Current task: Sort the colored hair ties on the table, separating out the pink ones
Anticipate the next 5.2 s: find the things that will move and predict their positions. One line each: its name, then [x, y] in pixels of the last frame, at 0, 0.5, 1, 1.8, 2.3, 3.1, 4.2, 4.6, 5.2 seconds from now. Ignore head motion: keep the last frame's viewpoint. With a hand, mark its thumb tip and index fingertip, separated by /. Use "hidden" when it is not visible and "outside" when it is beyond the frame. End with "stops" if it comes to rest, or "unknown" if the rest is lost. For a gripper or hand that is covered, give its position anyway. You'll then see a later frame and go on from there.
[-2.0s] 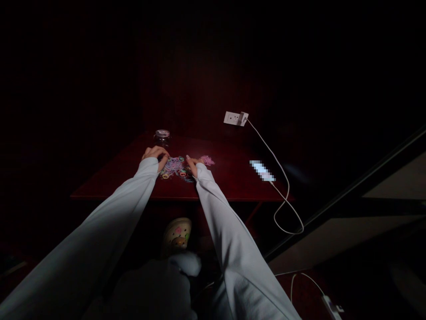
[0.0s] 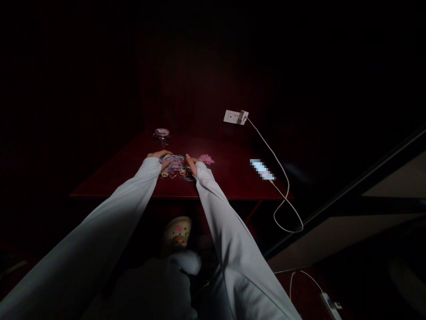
left hand: [171, 160]/[172, 155] [173, 160]/[173, 158] [170, 155]/[174, 156] [175, 165]/[174, 161] [173, 163]/[173, 160] [174, 160]/[176, 158] [176, 160]/[175, 162] [177, 160]/[177, 162] [178, 163]/[178, 159]
right hand: [184, 155]/[181, 162] [186, 154]/[182, 162] [185, 155]/[183, 160] [185, 158]/[182, 162] [177, 169]/[177, 165] [178, 167]/[177, 166] [183, 164]/[179, 161] stops

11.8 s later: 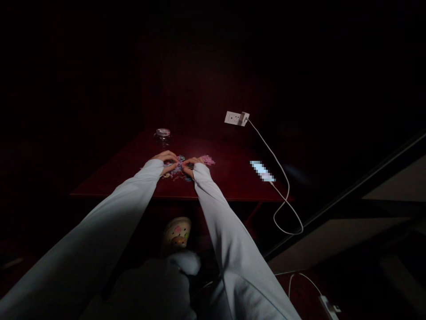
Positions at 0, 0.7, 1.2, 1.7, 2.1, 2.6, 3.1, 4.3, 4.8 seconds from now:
left hand: [177, 163]/[177, 164] [176, 164]/[175, 163] [171, 158]/[170, 158] [177, 163]/[177, 163] [179, 164]/[177, 165] [178, 161]/[175, 163] [178, 160]/[174, 162] [175, 170]/[176, 158] [172, 161]/[172, 157]
right hand: [180, 166]/[180, 166] [182, 167]/[181, 167] [184, 167]/[184, 167] [182, 166]/[182, 167] [182, 166]/[181, 166] [183, 165]/[181, 165] [181, 163]/[180, 164] [190, 156]/[187, 161] [192, 160]/[188, 159]

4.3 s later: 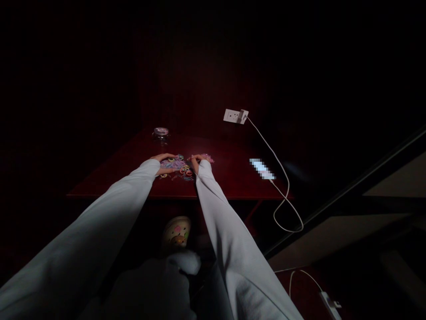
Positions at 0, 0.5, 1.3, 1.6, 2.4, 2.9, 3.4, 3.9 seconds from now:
pile of multicolored hair ties: [175, 165] [174, 166] [172, 164] [172, 165] [167, 166] stops
left hand: [174, 169]/[175, 157] [171, 160]/[171, 156] [165, 150]/[167, 150] [164, 152]/[167, 150] [171, 152]/[169, 154] [155, 140]/[163, 147] [124, 134]/[156, 137] [147, 138]/[157, 156]
right hand: [190, 155]/[187, 161] [191, 160]/[187, 158] [189, 161]/[185, 161] [184, 163]/[180, 161] [168, 172]/[166, 169] [171, 168]/[172, 169] [167, 170]/[168, 170] [171, 167]/[171, 168]

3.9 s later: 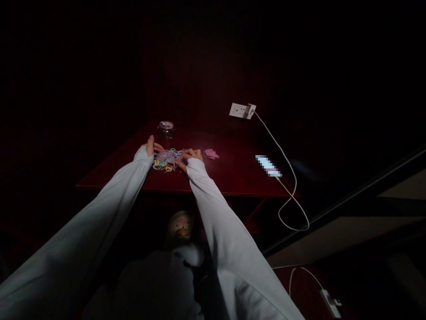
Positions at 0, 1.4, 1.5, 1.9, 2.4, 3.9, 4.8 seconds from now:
pile of multicolored hair ties: [169, 159] [175, 161] stops
pink hair tie: hidden hidden hidden hidden hidden [189, 152] [217, 152]
left hand: [152, 132]/[162, 150] [177, 152]/[177, 155] [177, 151]/[176, 155] [176, 152]/[176, 156] [176, 152]/[175, 157] [167, 143]/[168, 150] [176, 151]/[175, 156]
right hand: [176, 161]/[176, 163] [179, 157]/[180, 159] [179, 157]/[180, 159] [179, 157]/[180, 159] [180, 153]/[180, 156] [182, 154]/[181, 159] [217, 147]/[217, 151]

